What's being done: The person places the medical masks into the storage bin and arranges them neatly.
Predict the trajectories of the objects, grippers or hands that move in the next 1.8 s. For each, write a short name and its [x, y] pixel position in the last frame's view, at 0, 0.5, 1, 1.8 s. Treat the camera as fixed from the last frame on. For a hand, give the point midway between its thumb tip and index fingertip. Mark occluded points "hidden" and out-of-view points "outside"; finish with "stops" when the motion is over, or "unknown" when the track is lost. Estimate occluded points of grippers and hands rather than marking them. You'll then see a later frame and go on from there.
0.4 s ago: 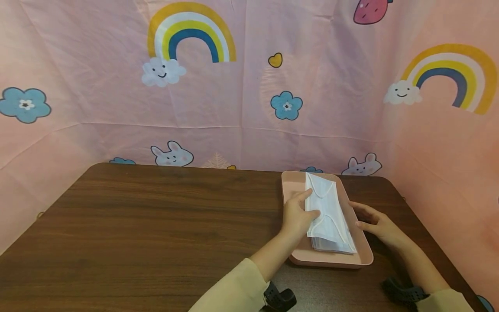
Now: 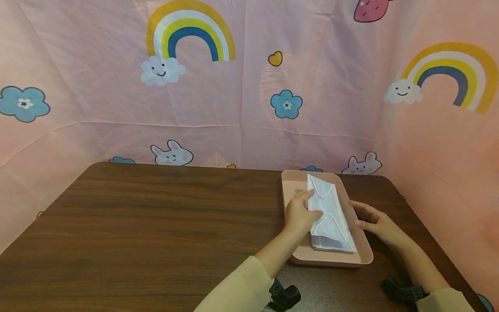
white medical mask: [327, 211] [329, 218] stops
left hand: [311, 201] [312, 210] stops

